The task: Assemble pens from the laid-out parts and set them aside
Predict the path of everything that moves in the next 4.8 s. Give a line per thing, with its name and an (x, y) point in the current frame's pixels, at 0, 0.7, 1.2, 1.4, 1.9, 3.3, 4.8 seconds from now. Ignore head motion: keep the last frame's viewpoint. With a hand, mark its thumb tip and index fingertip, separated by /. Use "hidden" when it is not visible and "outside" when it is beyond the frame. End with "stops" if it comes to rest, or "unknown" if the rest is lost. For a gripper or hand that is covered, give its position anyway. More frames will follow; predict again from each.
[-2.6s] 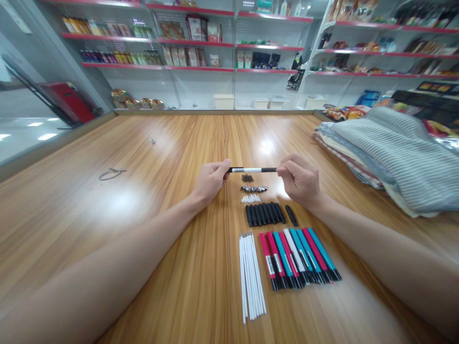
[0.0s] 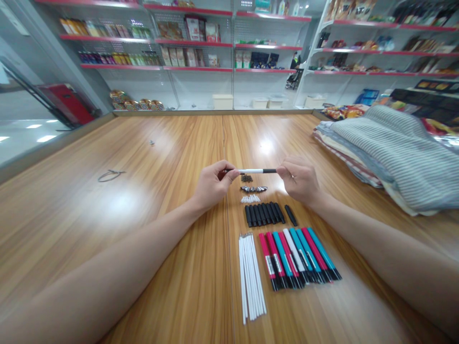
white pen with black grip: (255, 171) (255, 177) (251, 170) (242, 172) (234, 183) (224, 175) (166, 178)
left hand: (241, 173)/(237, 176) (241, 174)/(242, 178) (237, 164)/(233, 159) (232, 158)/(224, 154) (235, 161)/(229, 158) (225, 153)/(233, 155) (177, 169)/(178, 161)
right hand: (278, 169)/(287, 179) (274, 180)/(285, 185) (274, 175)/(289, 188) (266, 180)/(277, 191) (271, 173)/(273, 187) (270, 175)/(272, 187) (268, 175)/(272, 187)

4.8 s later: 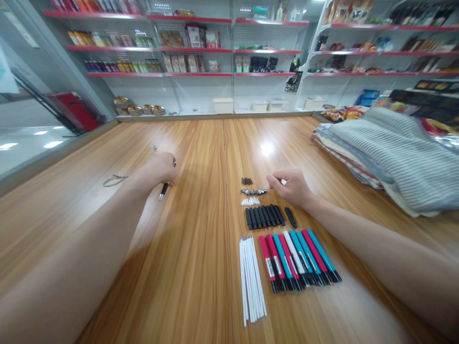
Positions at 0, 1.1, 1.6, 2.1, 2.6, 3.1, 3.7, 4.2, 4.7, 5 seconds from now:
left hand: (178, 172)/(180, 165) (173, 179)/(170, 179) (174, 178)/(168, 178) (174, 179)/(170, 180) (200, 157)/(195, 164) (234, 181)/(220, 191) (217, 172)/(210, 181) (228, 183)/(216, 189) (231, 188)/(219, 194) (231, 188)/(219, 194)
right hand: (268, 178)/(272, 190) (269, 179)/(273, 191) (270, 179)/(274, 191) (271, 178)/(275, 190) (271, 177)/(275, 190) (268, 179)/(275, 190) (281, 209)/(296, 209) (279, 209)/(296, 209) (282, 210)/(294, 211) (282, 212)/(294, 212)

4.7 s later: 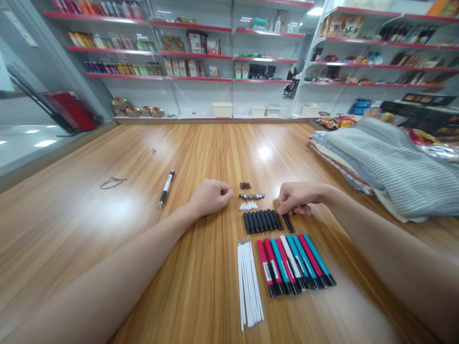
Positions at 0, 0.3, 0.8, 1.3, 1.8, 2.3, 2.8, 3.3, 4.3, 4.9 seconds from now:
left hand: (229, 192)/(217, 198) (230, 192)/(218, 198) (230, 192)/(218, 198) (230, 192)/(218, 198) (230, 192)/(218, 199) (222, 213)/(213, 210) (235, 222)/(221, 220) (236, 221)/(222, 221) stops
right hand: (279, 215)/(291, 215) (279, 217)/(291, 217) (280, 215)/(290, 216) (282, 218)/(292, 220) (279, 211)/(285, 218) (281, 213)/(286, 219) (285, 219)/(288, 221) (284, 218)/(288, 220) (306, 236)/(315, 234) (308, 242)/(317, 239)

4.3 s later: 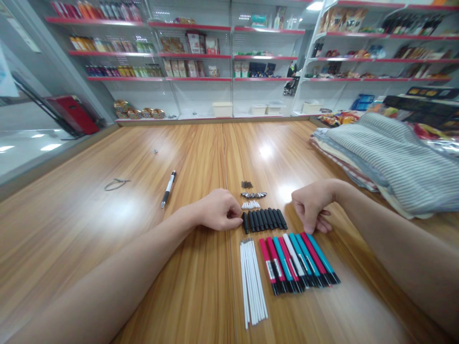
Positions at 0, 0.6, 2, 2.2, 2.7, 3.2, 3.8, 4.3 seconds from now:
teal pen barrel: (323, 257) (324, 259) (308, 229) (306, 220) (281, 190) (256, 181) (251, 182) (248, 183)
left hand: (238, 220)/(227, 221) (239, 222)/(226, 222) (239, 221)/(226, 221) (239, 221)/(226, 221) (241, 214)/(224, 215) (245, 195)/(249, 182) (239, 187)/(238, 186) (237, 185)/(239, 183)
right hand: (309, 234)/(318, 232) (311, 239)/(320, 237) (295, 219)/(313, 217) (291, 209)/(303, 209) (278, 178)/(287, 184) (270, 178)/(265, 179) (264, 183)/(260, 183) (260, 187)/(259, 184)

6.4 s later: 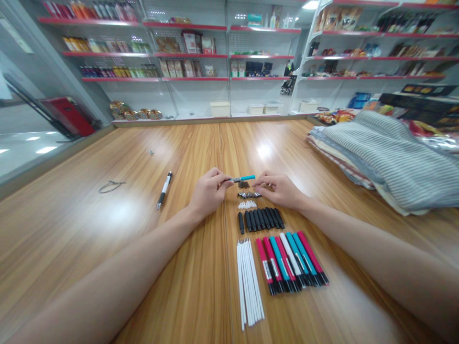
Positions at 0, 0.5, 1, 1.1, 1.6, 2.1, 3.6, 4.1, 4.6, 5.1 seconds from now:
teal pen barrel: (240, 180) (210, 159) (208, 160) (209, 161) (231, 173) (234, 170) stops
white ink refill: hidden hidden hidden hidden hidden hidden hidden hidden (236, 291) (226, 301)
left hand: (232, 182)/(234, 183) (219, 168)/(219, 171) (217, 169)/(219, 170) (219, 170)/(220, 169) (239, 185)/(235, 185) (236, 183)/(237, 180) (238, 185)/(240, 182) stops
right hand: (258, 190)/(253, 187) (258, 188)/(254, 186) (259, 188)/(255, 187) (259, 188)/(255, 187) (263, 184)/(257, 181) (260, 193)/(256, 192) (243, 269)/(245, 273) (240, 273)/(249, 272) (240, 269)/(248, 269) (226, 280)/(234, 276)

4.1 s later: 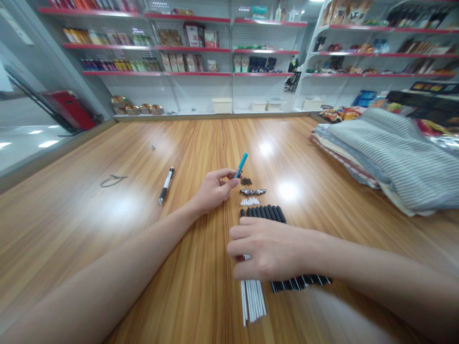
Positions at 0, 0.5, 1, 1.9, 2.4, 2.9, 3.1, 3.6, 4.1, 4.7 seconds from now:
white ink refill: hidden (237, 287) (228, 297) (271, 178) (273, 190) stops
right hand: (241, 269)/(251, 269) (241, 266)/(249, 265) (227, 276)/(235, 272) (264, 176)/(262, 175) (266, 193)/(259, 193) (266, 199)/(258, 201) (266, 202)/(259, 203) (265, 195)/(269, 198) (262, 199)/(266, 198) (265, 200)/(263, 200)

